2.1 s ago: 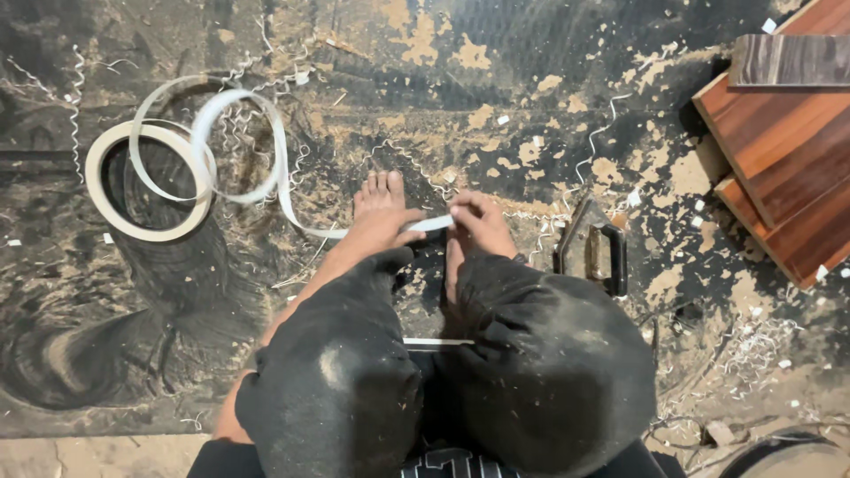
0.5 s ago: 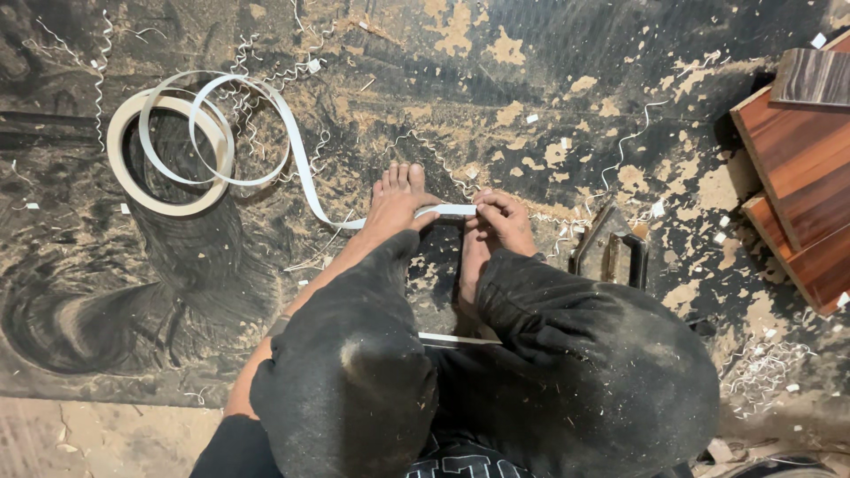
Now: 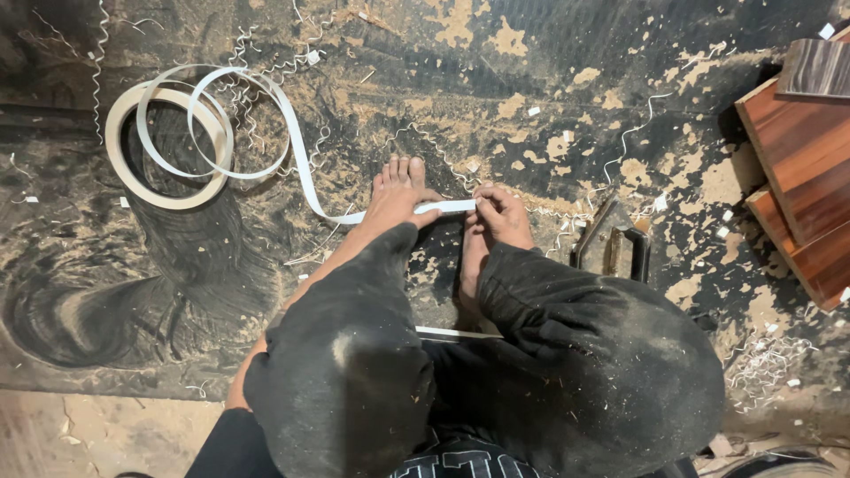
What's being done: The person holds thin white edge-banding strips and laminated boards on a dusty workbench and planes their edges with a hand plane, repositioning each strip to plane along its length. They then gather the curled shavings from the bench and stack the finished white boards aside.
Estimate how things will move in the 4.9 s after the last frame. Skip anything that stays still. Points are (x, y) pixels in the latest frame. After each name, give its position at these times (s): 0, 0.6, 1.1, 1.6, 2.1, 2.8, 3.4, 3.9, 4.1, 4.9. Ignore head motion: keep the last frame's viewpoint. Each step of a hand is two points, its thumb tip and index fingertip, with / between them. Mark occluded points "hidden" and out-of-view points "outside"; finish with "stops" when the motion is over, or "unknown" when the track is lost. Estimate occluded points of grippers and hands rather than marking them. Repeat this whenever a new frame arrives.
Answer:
white edge-banding strip: (316, 207) (304, 216) (302, 224) (302, 224) (301, 221) (303, 229) (305, 231) (309, 207) (305, 188) (408, 134)
long grey wood-grain board: hidden hidden hidden hidden hidden (572, 122) (523, 136) (485, 140) (483, 140) (453, 148)
left hand: (438, 215)/(440, 199) (432, 212)/(437, 198) (428, 209)/(432, 196) (425, 213)/(430, 200) (437, 219)/(439, 202) (435, 228)/(444, 207) (436, 228)/(444, 206) (439, 193)/(443, 172) (447, 186)/(452, 168) (305, 127)/(303, 109)
right hand: (477, 199)/(474, 195) (478, 199)/(474, 198) (473, 206)/(472, 196) (473, 203)/(469, 199) (474, 203)/(470, 199) (556, 155)/(559, 93) (507, 148)/(506, 118) (477, 153)/(468, 128) (482, 179)/(474, 150) (621, 170)/(623, 154)

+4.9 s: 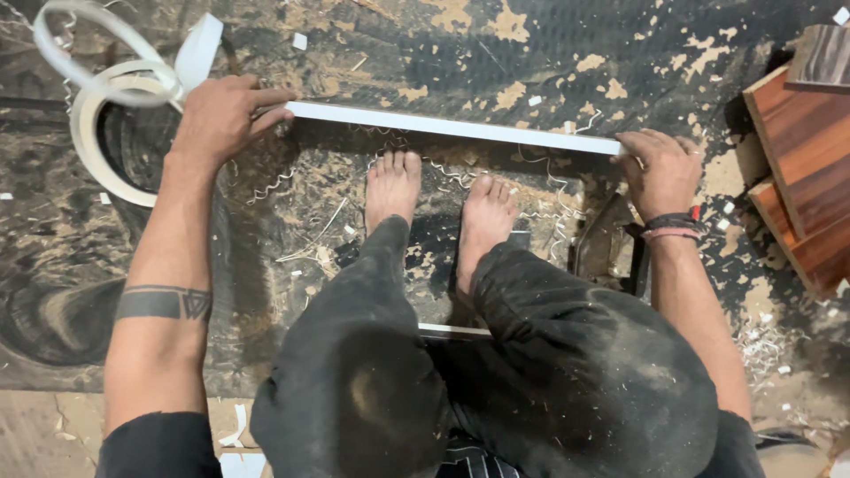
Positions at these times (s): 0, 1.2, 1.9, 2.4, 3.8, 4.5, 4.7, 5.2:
white edge-banding strip: (398, 121) (357, 120) (358, 120) (361, 114) (331, 118) (330, 114) (311, 114) (445, 103)
long grey wood-grain board: (445, 135) (388, 132) (383, 130) (386, 126) (378, 126) (402, 121) (411, 122) (447, 113)
metal clothes iron with black handle: (610, 244) (610, 244) (610, 244) (620, 238) (526, 102) (511, 101) (445, 101) (605, 90)
left hand: (291, 114)/(288, 95) (473, 140)/(497, 114) (482, 132)/(504, 112) (489, 127)/(510, 110) (427, 129)/(438, 115) (421, 120)/(421, 110) (397, 119)/(394, 108) (434, 112)/(428, 93)
right hand: (618, 158)/(620, 141) (578, 124)/(576, 102) (652, 241)/(668, 228) (648, 224)/(641, 237) (547, 82)/(554, 66) (542, 73)/(549, 67) (450, 82)/(456, 58) (595, 78)/(599, 59)

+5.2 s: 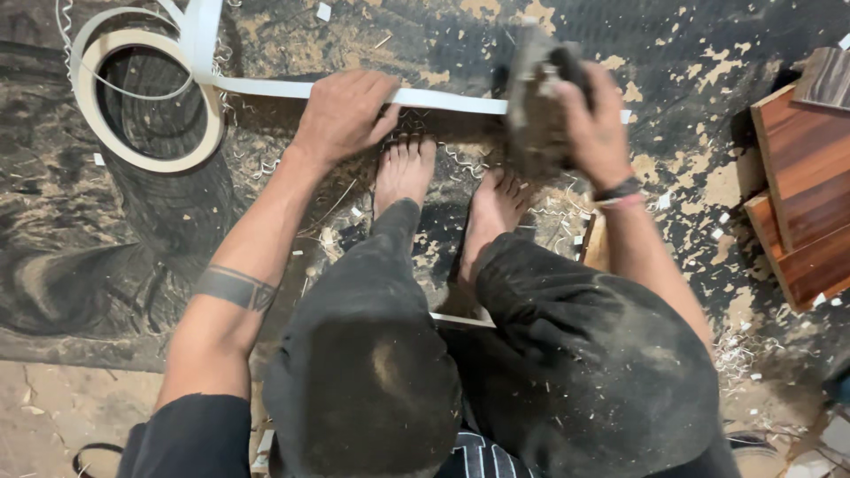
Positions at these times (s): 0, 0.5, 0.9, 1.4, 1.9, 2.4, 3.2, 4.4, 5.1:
white edge-banding strip: (412, 97) (450, 78) (507, 114) (605, 112) (780, 98) (806, 106) (839, 91) outside outside
long grey wood-grain board: (412, 108) (459, 88) (522, 125) (616, 122) (778, 103) (821, 116) outside outside outside
metal clothes iron with black handle: (542, 104) (668, 85) (618, 113) (754, 113) outside outside outside outside outside
left hand: (400, 105)/(396, 86) (439, 85)/(440, 66) (490, 122)/(491, 103) (588, 120)/(597, 102) outside (793, 112)/(804, 96) (806, 98)/(816, 82) outside outside
right hand: (561, 85)/(567, 67) (698, 70)/(700, 69) (615, 91)/(616, 75) (733, 99)/(735, 80) outside outside outside outside outside

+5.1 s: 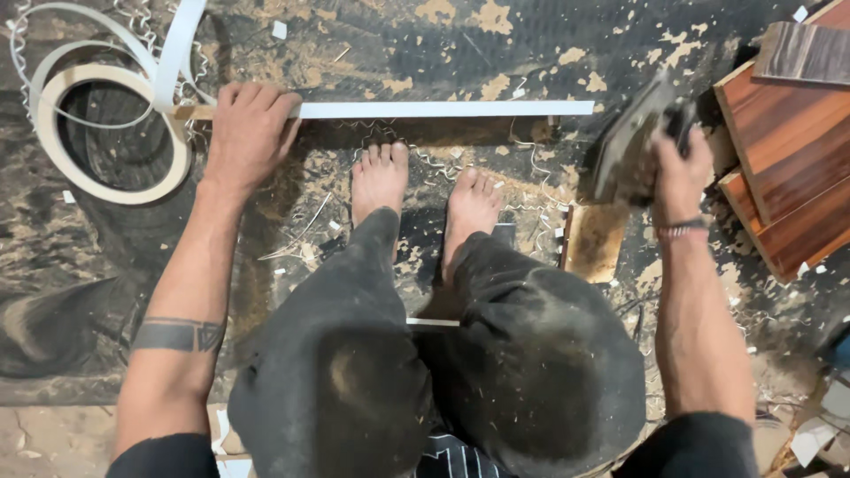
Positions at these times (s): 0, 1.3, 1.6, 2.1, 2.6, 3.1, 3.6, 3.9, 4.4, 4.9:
white edge-banding strip: (365, 110) (322, 108) (220, 90) (329, 83) (308, 93) (312, 100) (201, 104) (314, 99) (317, 108) (308, 115)
long grey wood-grain board: (372, 119) (324, 115) (334, 94) (330, 85) (314, 98) (321, 104) (313, 108) (321, 105) (321, 116) (303, 124)
metal clothes iron with black handle: (640, 143) (519, 218) stops
left hand: (295, 120)/(293, 103) (309, 118)/(308, 97) (306, 96)/(305, 76) (314, 90)/(310, 72) (299, 105)/(292, 84) (292, 108)/(285, 85) (292, 114)/(284, 94) (301, 111)/(294, 90) (300, 120)/(294, 99) (286, 126)/(280, 106)
right hand: (657, 139)/(661, 136) (467, 99)/(478, 94) (303, 46)/(330, 63) (494, 12)/(501, 45) (364, 51)/(358, 48) (446, 115)/(450, 56) (296, 138)/(268, 61) (394, 104)/(408, 53) (551, 24)/(548, 1) (534, 101)/(528, 104)

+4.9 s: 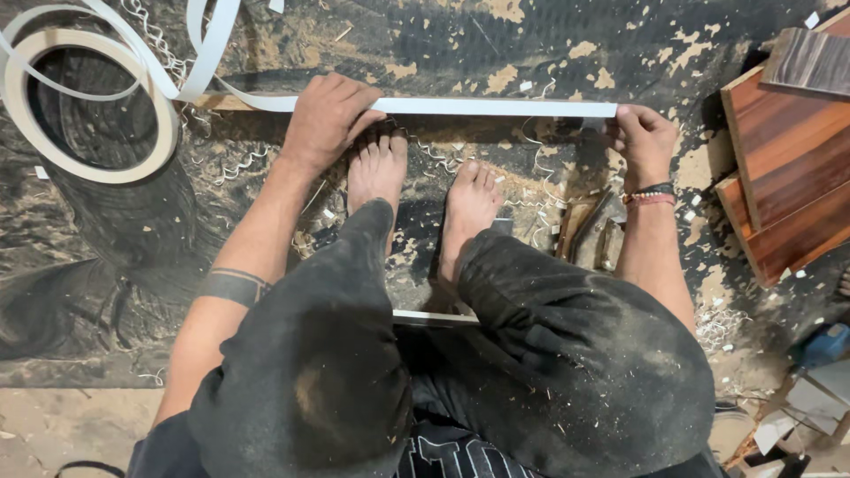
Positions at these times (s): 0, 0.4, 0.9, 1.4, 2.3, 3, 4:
white edge-banding strip: (396, 105) (393, 106) (387, 107) (386, 92) (390, 102) (409, 100) (458, 110)
long grey wood-grain board: (401, 116) (399, 117) (393, 117) (395, 104) (402, 112) (484, 112) (532, 123)
left hand: (380, 116)/(376, 95) (379, 119)/(374, 97) (375, 118)/(369, 96) (374, 101)/(371, 77) (376, 116)/(374, 91) (340, 110)/(354, 86) (383, 118)/(383, 96)
right hand: (622, 103)/(613, 105) (615, 110)/(626, 117) (659, 82)/(649, 110) (567, 19)/(566, 43) (566, 71)/(581, 59) (540, 111)/(532, 92) (674, 235)/(671, 244)

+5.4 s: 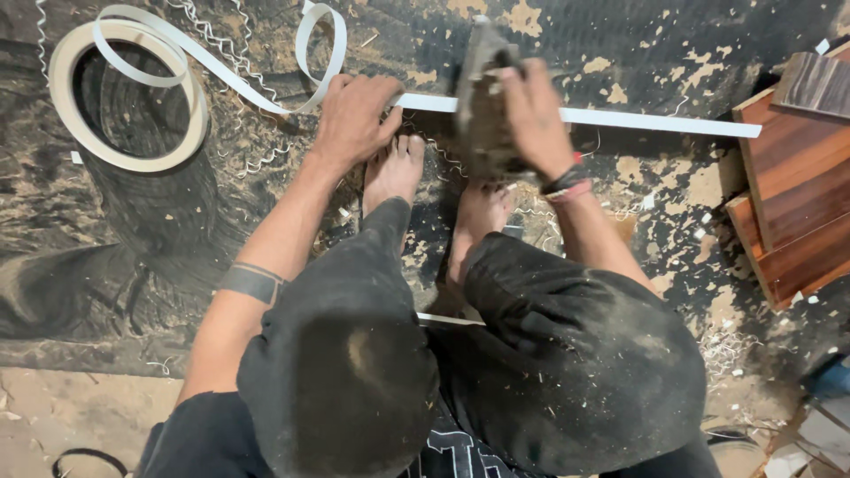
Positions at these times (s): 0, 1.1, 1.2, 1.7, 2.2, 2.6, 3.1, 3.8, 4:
white edge-banding strip: (436, 104) (477, 110) (447, 108) (422, 102) (434, 102) (493, 108) (423, 103) (374, 100) (370, 102)
long grey wood-grain board: (531, 122) (534, 127) (532, 124) (529, 120) (531, 121) (528, 123) (525, 121) (508, 122) (502, 123)
metal clothes iron with black handle: (491, 104) (645, 123) (642, 120) (489, 96) (529, 104) (629, 114) (541, 104) (427, 93) (425, 92)
left hand: (399, 109)/(398, 91) (441, 100)/(440, 83) (409, 105)/(407, 90) (390, 106)/(389, 90) (396, 106)/(397, 92) (460, 112)/(462, 95) (386, 111)/(387, 89) (369, 91)/(360, 88) (368, 93)/(359, 89)
right hand: (514, 71)/(516, 76) (694, 91)/(687, 99) (690, 91)/(684, 98) (501, 77)/(510, 70) (541, 83)/(553, 72) (663, 89)/(672, 91) (556, 82)/(565, 75) (406, 73)/(428, 62) (399, 77)/(423, 64)

